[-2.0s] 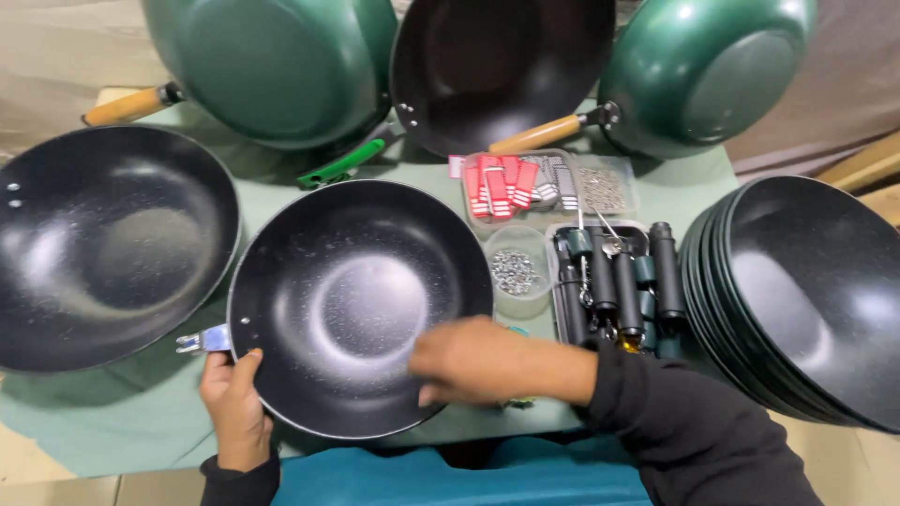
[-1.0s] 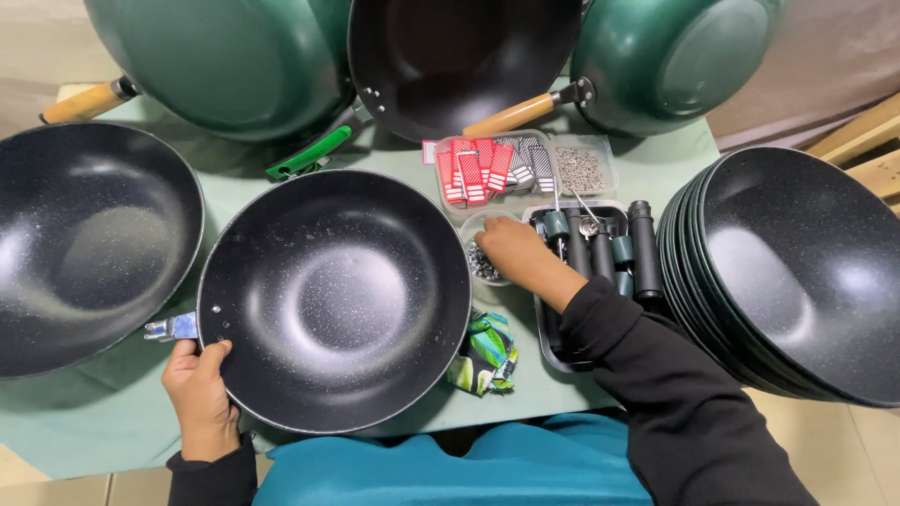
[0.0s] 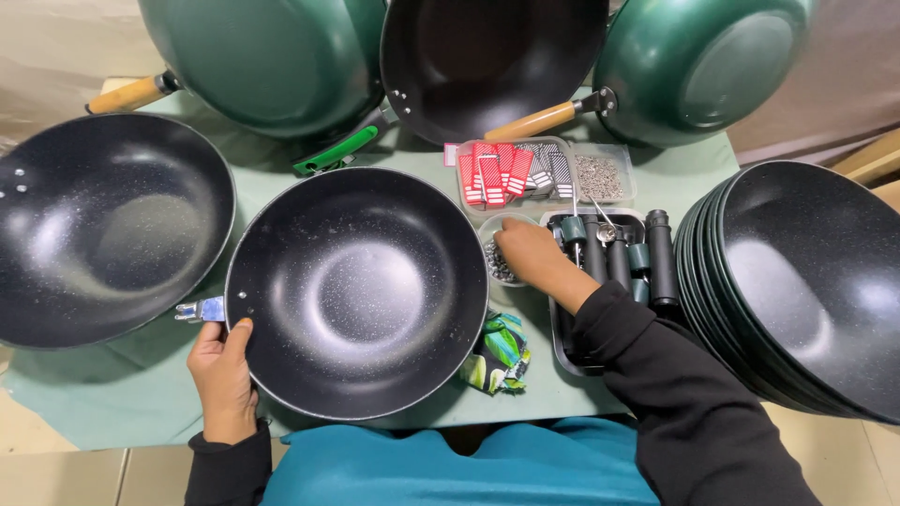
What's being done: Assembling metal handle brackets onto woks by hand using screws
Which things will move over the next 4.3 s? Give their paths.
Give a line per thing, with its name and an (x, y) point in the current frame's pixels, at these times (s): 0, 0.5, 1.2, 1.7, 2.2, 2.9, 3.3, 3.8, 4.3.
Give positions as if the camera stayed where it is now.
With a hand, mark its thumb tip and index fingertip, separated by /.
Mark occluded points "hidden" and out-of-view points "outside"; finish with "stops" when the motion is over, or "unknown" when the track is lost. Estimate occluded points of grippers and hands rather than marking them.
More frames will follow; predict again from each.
green wok with black speckled interior and metal bracket: (356, 294) (362, 290) (358, 297) (358, 297) (367, 291) stops
small silver screw: hidden hidden (289, 295) (219, 324) (266, 301) (252, 309) stops
left hand: (247, 320)/(246, 318) (226, 328)/(232, 319) (257, 319)/(250, 300) (223, 323)/(222, 318) (238, 320)/(238, 325) (245, 317)/(242, 323) (246, 319)/(245, 324) stops
right hand: (521, 247)/(515, 252) (502, 246)/(502, 251) (292, 294)/(293, 290) (227, 320)/(221, 317) (268, 302)/(264, 298) (260, 311)/(258, 304) stops

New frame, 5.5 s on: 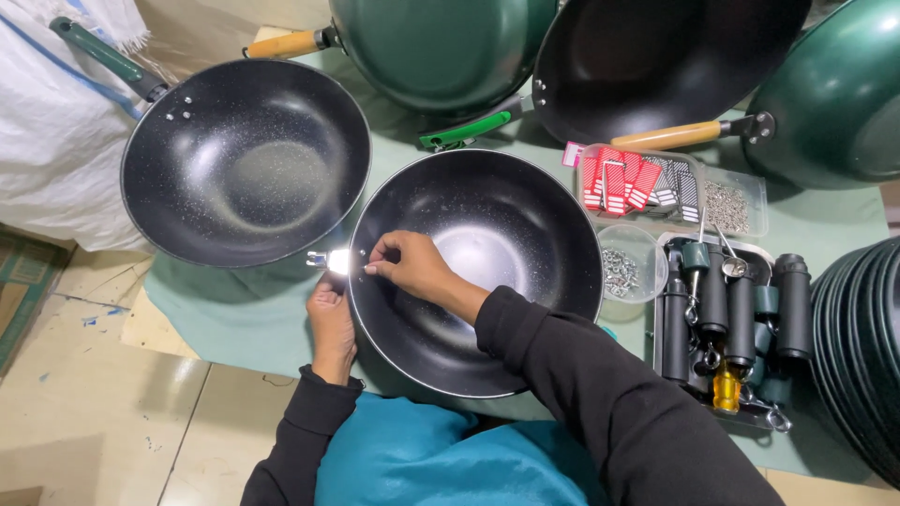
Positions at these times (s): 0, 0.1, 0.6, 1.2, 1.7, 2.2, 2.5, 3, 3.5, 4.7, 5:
right hand: (369, 265)/(372, 260) (372, 265)/(374, 263) (348, 320)/(371, 272) (351, 321)/(371, 270) (352, 320)/(371, 274) (351, 318)/(371, 272) (352, 318)/(371, 271) (352, 319)/(371, 273) (351, 318)/(371, 272) (349, 325)/(369, 270) (347, 347)/(366, 278)

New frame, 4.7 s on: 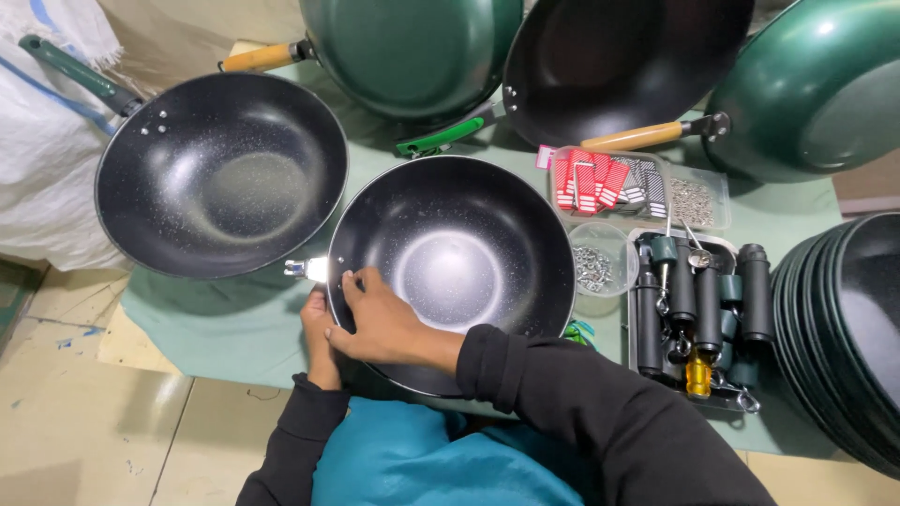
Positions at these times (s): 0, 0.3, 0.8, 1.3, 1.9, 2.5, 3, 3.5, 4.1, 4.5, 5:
green wok with black speckled interior and metal bracket: (451, 277) (447, 276) (447, 268) (528, 227) (542, 260) (536, 258) (542, 258) (530, 261) stops
left hand: (340, 287)/(346, 292) (340, 281)/(331, 284) (325, 277)/(327, 274) (596, 169)/(595, 167) (641, 223)/(639, 221) (633, 234)/(632, 233) (640, 236)/(639, 228) (637, 237)/(633, 232) (637, 241)/(633, 233) (637, 241)/(633, 235) (634, 230)/(629, 234)
right hand: (329, 329)/(348, 275) (327, 351)/(345, 283) (367, 339)/(346, 259) (560, 262)/(562, 214) (628, 278)/(618, 250) (618, 264)/(617, 264) (629, 259)/(613, 251) (613, 273)/(598, 266) stops

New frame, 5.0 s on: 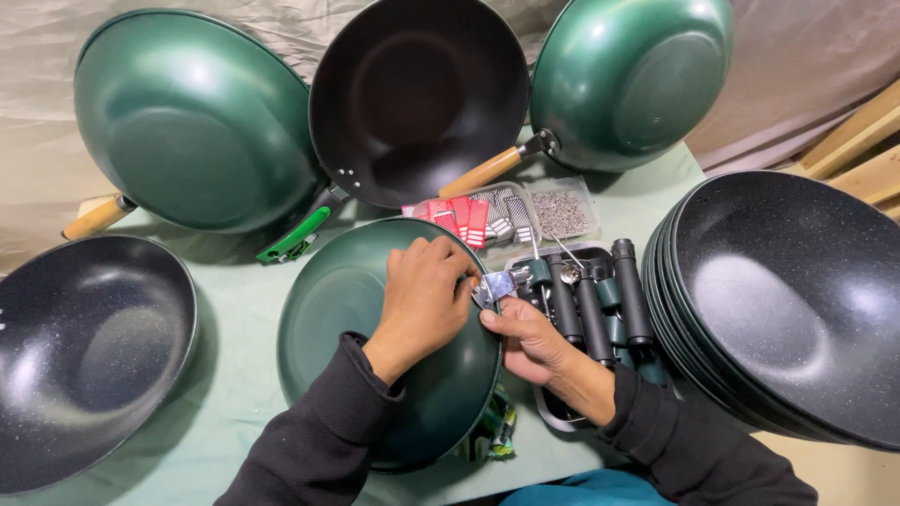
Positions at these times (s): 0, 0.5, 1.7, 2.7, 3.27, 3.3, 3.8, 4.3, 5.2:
green wok with black speckled interior and metal bracket: (388, 344) (388, 345) (388, 347) (388, 347) (388, 349) (388, 349) (339, 352) (254, 340) (314, 355)
left hand: (470, 283)/(467, 288) (476, 289)/(470, 289) (476, 290)/(470, 292) (480, 295)/(472, 295) (477, 292)/(472, 293) (477, 291)/(472, 292) (368, 317)/(387, 305) (136, 420)/(94, 379) (203, 470)/(228, 458)
right hand: (487, 319)/(477, 316) (481, 317)/(468, 315) (485, 321)/(472, 317) (489, 323)/(477, 322) (485, 324)/(472, 320) (485, 324)/(472, 320) (407, 336)/(401, 311) (207, 443)/(155, 400) (246, 496)/(220, 435)

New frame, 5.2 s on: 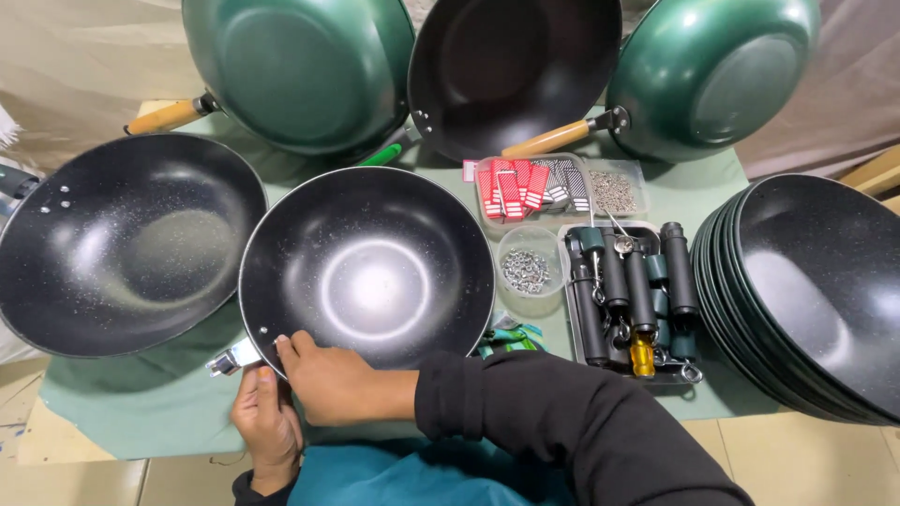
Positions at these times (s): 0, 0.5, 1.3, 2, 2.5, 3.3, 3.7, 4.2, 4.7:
green wok with black speckled interior and metal bracket: (367, 284) (377, 290) (386, 285) stops
left hand: (261, 368)/(282, 363) (292, 378)/(294, 380) (469, 311)/(467, 307) (506, 261)/(503, 262) (503, 256)/(500, 259) (528, 257)/(521, 264) (529, 258)/(523, 263) (527, 252)/(525, 258) (523, 222)/(529, 220)
right hand: (305, 396)/(282, 338) (329, 412)/(303, 360) (521, 264)/(522, 262) (527, 269)/(528, 266) (529, 272)/(529, 265) (551, 243)/(550, 240) (551, 233)/(549, 234) (554, 235)/(553, 234) (540, 226)/(539, 219)

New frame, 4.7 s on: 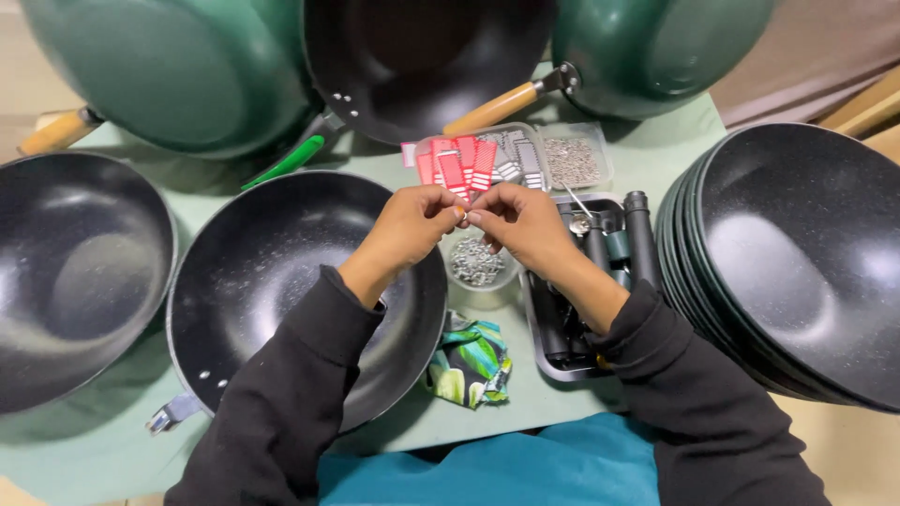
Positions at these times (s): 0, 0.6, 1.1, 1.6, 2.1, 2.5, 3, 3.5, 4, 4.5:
green wok with black speckled interior and metal bracket: (307, 304) (307, 304) (337, 294) (333, 295) (335, 296) (334, 297) (341, 288) stops
small silver screw: (468, 216) (236, 336) (237, 384) (233, 391) (233, 393) (229, 392) (232, 375) (231, 372) (225, 375) (228, 362)
left hand: (457, 213)/(465, 209) (194, 358)/(192, 342) (232, 419)/(230, 409) (233, 399)/(223, 393) (234, 400)/(224, 394) (230, 401)/(220, 396) (231, 380)/(223, 379) stops
right hand: (474, 216)/(474, 208) (242, 337)/(234, 329) (244, 380)/(240, 380) (240, 390)/(238, 387) (238, 389)/(239, 386) (233, 393)/(237, 386) (239, 373)/(237, 371) (234, 372)/(237, 369) (225, 371)/(228, 369) (234, 360)/(237, 362)

